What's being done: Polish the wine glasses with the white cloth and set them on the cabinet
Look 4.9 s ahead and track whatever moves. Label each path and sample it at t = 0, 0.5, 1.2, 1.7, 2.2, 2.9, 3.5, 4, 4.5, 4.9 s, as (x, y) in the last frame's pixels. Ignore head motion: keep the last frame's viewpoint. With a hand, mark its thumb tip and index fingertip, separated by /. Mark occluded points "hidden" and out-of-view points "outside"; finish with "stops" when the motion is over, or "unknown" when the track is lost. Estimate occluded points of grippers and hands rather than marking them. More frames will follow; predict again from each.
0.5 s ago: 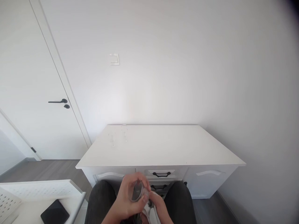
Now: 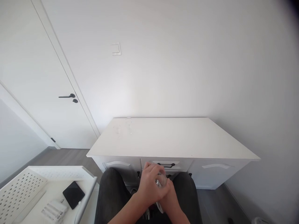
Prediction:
white cloth: (159, 200) (171, 143) (171, 146) (151, 180) (150, 191) (163, 186) (153, 182) (158, 196) (162, 192) (159, 195)
small clear wine glass: (160, 180) (172, 134) (168, 132) stops
round-bowled clear wine glass: (120, 133) (120, 133) (117, 132) (141, 166) (138, 176) (148, 184) (145, 186) (151, 196) (154, 189) (149, 191)
left hand: (165, 181)/(166, 174) (131, 168)/(133, 171) (123, 134)/(120, 133) (151, 173)/(148, 166) (142, 178)/(142, 183) (153, 190)/(153, 184) (149, 200)/(147, 196) (157, 208)/(154, 189) (146, 172)/(147, 182) (140, 172)/(140, 174)
right hand: (153, 185)/(153, 185) (169, 134)/(171, 133) (168, 142)/(170, 140) (154, 163)/(150, 166) (157, 193)/(155, 191) (167, 168)/(165, 174) (162, 188)/(155, 176) (156, 197)/(155, 174) (162, 193)/(160, 174) (156, 208)/(151, 194)

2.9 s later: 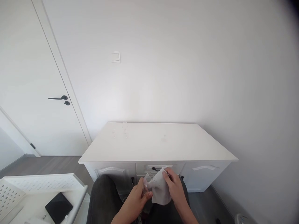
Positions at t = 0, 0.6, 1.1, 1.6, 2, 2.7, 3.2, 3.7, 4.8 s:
white cloth: (160, 187) (152, 183) (155, 196) (160, 192) (157, 195) (147, 196) (151, 198) (159, 191) (169, 171)
round-bowled clear wine glass: (148, 184) (145, 186) (151, 195) (155, 186) (151, 187) (139, 187) (145, 191) (155, 191) (147, 181)
left hand: (151, 191)/(150, 186) (146, 202)/(145, 198) (154, 210)/(151, 191) (145, 174)/(145, 184) (140, 174)/(139, 176) (128, 182)/(131, 184) (135, 186)/(135, 198) (145, 194)/(144, 204) (139, 185)/(132, 197)
right hand: (163, 169)/(161, 176) (160, 187)/(153, 177) (154, 198)/(152, 176) (160, 193)/(157, 175) (154, 208)/(150, 195) (150, 194)/(145, 179) (154, 191)/(149, 181) (164, 186)/(157, 171) (177, 168)/(175, 166)

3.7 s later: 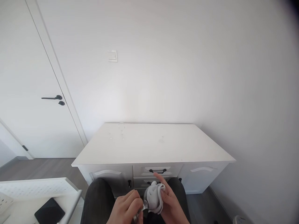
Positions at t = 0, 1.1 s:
white cloth: (155, 197) (166, 175)
round-bowled clear wine glass: (149, 200) (142, 189)
left hand: (140, 202)/(139, 213) (134, 191)/(126, 205)
right hand: (160, 192)/(154, 175) (174, 171)/(172, 170)

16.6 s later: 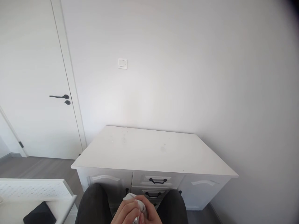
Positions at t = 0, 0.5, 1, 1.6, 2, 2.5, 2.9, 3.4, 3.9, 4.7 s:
white cloth: hidden hidden (158, 218) (152, 203) (170, 164) (171, 154) (172, 158) (171, 159) (171, 161) (143, 211)
round-bowled clear wine glass: hidden hidden (134, 213) (154, 189) (175, 151) (173, 145) stops
tall clear flute glass: (124, 136) (124, 136) (124, 136) (124, 136) (124, 136) (124, 136) (124, 136) (125, 135) (127, 144) (128, 191)

